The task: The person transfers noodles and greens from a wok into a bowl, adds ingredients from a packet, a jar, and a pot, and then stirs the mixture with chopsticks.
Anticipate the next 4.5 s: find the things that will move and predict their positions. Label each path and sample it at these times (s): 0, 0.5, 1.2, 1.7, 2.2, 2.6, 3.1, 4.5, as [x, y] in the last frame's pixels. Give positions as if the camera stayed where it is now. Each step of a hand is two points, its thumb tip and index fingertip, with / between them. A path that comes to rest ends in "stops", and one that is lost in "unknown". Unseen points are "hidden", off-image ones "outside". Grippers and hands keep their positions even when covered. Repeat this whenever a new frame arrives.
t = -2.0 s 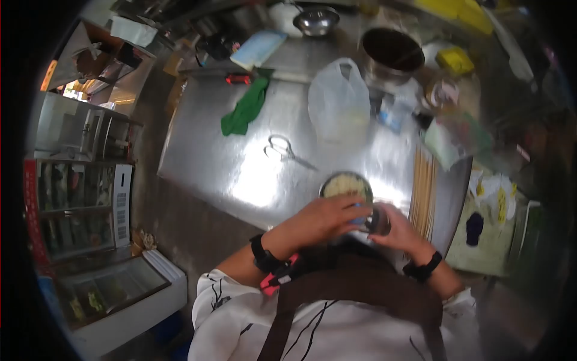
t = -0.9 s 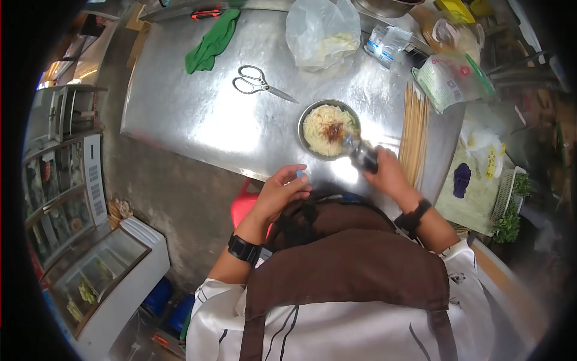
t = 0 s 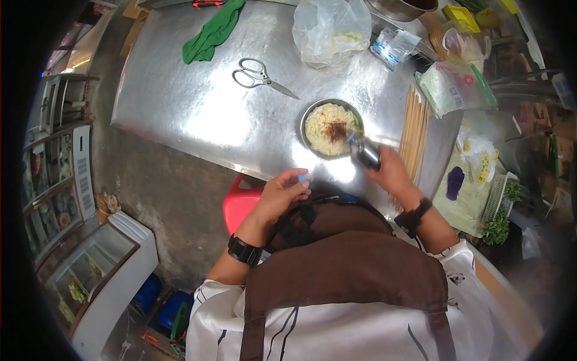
dark sauce bottle: [364, 152] [366, 152] [363, 159] [364, 154] [365, 158] [368, 139] [409, 94] hidden
blue bottle cap: [302, 178] [303, 177] [313, 154] [306, 157] [343, 141] [348, 122] [399, 81] hidden
steel bowl of noodles: [332, 129] [332, 129] [332, 129] [332, 129] [332, 129] [332, 129] [332, 129] [314, 154]
pair of wooden chopsticks: hidden hidden hidden hidden hidden hidden [403, 128] [398, 145]
left hand: [305, 183]/[307, 173] [307, 182]/[306, 170] [320, 165]/[311, 145] [313, 167]/[304, 148] [344, 154]/[342, 129] [354, 130]/[344, 114] [342, 109]/[330, 71] [299, 187]/[304, 170]
right hand: [371, 171]/[380, 148] [370, 171]/[380, 147] [368, 179]/[378, 153] [371, 173]/[380, 151] [366, 176]/[375, 145] [375, 159]/[386, 125] [404, 116]/[418, 85] [401, 146]/[392, 142]

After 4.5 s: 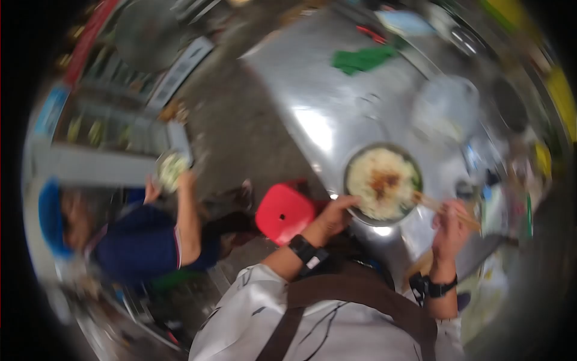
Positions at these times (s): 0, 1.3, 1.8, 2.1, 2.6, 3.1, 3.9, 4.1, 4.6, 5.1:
steel bowl of noodles: [382, 183] [218, 273] [164, 289] [147, 285] [125, 244] [117, 189] [135, 93] [143, 73] [166, 32] [198, 3]
pair of wooden chopsticks: [446, 211] [227, 259] [167, 264] [152, 258] [107, 228] [127, 168] [140, 82] [157, 65] [163, 19] outside
left hand: [356, 198]/[366, 192] [210, 294]/[222, 273] [165, 302]/[171, 289] [149, 298]/[154, 287] [124, 257]/[130, 249] [112, 197]/[120, 192] [129, 102]/[137, 98] [136, 80]/[144, 78] [158, 36]/[167, 36] [192, 3]/[199, 4]
right hand: [449, 209]/[444, 203] [206, 258]/[210, 262] [153, 263]/[159, 266] [140, 253]/[144, 259] [96, 223]/[101, 226] [121, 163]/[122, 168] [135, 77]/[138, 81] [155, 59]/[154, 63] [159, 14]/[161, 17] outside

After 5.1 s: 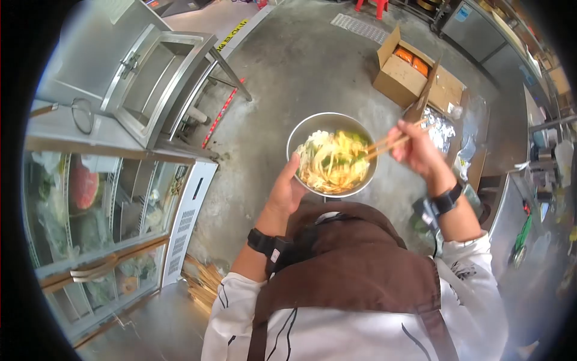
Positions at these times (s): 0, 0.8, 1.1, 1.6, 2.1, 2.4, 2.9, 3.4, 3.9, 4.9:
steel bowl of noodles: [332, 155] outside outside outside outside outside outside [496, 11] [523, 41] [556, 98]
pair of wooden chopsticks: [395, 141] outside outside outside outside outside outside outside [528, 39] [565, 102]
left hand: [292, 153]/[314, 148] outside outside outside outside outside outside [491, 4]/[493, 12] [519, 33]/[520, 41] [554, 90]/[554, 96]
right hand: [403, 121]/[392, 133] outside outside outside outside outside outside outside/[495, 0] [531, 41]/[529, 41] unknown

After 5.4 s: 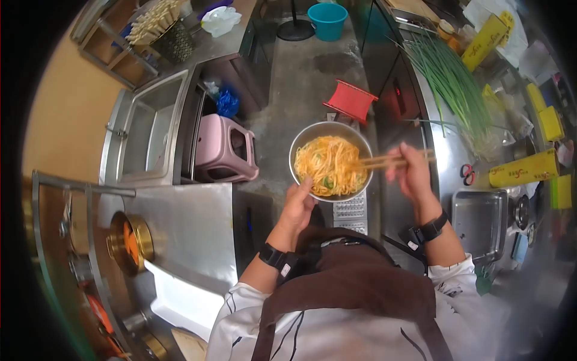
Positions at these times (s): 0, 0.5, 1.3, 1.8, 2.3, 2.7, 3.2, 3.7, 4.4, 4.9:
steel bowl of noodles: [331, 162] [330, 63] outside outside outside outside outside outside outside outside
pair of wooden chopsticks: [395, 160] [379, 41] outside outside outside outside outside outside outside outside
right hand: [405, 145]/[393, 154] [402, 32]/[388, 34] outside outside outside outside outside outside outside outside

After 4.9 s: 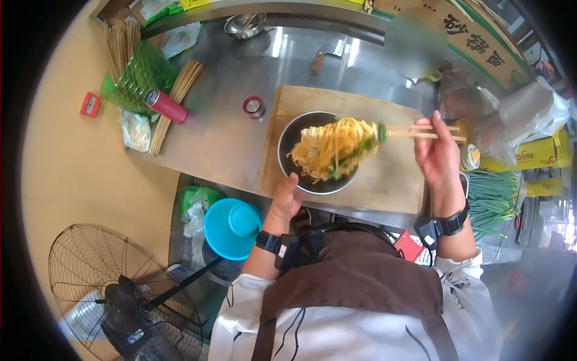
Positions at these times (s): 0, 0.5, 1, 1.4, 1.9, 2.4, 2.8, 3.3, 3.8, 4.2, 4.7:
steel bowl of noodles: [319, 153] [331, 148] [343, 148] [333, 141] [321, 134] [320, 141] [321, 143] [323, 147] [324, 147] [329, 142] [331, 137]
pair of wooden chopsticks: [417, 132] [416, 131] [402, 159] [421, 138] [434, 112] [403, 121] [381, 153] [409, 137] [406, 138] [390, 150] [423, 124]
left hand: [294, 175]/[305, 157] [302, 164]/[316, 151] [319, 162]/[326, 146] [304, 161]/[318, 142] [296, 156]/[307, 137] [294, 159]/[305, 144] unknown
right hand: [439, 114]/[420, 121] [446, 116]/[429, 122] [414, 147]/[399, 150] [441, 127]/[423, 128] [461, 101]/[438, 100] [432, 101]/[419, 109] [400, 140]/[387, 145] [431, 122]/[416, 128] [427, 126]/[413, 131] [403, 140]/[390, 143] [444, 116]/[429, 117]

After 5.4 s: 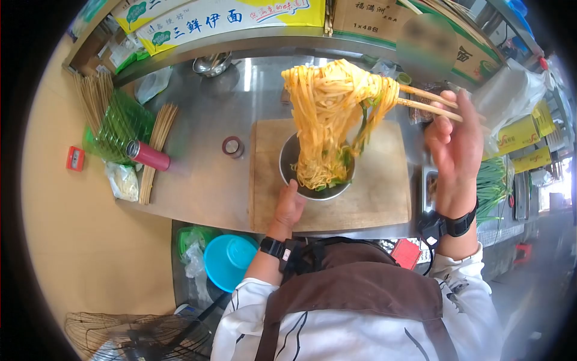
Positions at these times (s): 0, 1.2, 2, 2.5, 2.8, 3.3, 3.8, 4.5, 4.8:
steel bowl of noodles: [316, 164] [333, 171] [317, 175] stops
pair of wooden chopsticks: [426, 101] [405, 169] [367, 170] [377, 171] stops
left hand: [292, 180]/[303, 166] [308, 187]/[317, 171] [291, 184]/[292, 191] [202, 334]/[201, 337] [167, 337]/[169, 346] [162, 337]/[162, 339] [172, 338]/[169, 336] [191, 352]/[189, 344] [240, 353]/[243, 345]
right hand: [468, 97]/[446, 95] [415, 156]/[400, 160] [381, 158]/[374, 161] [380, 167]/[372, 169] [381, 218]/[374, 218] [349, 259]/[348, 251] [337, 266]/[333, 260] [351, 245]/[345, 244] [385, 183]/[379, 180]

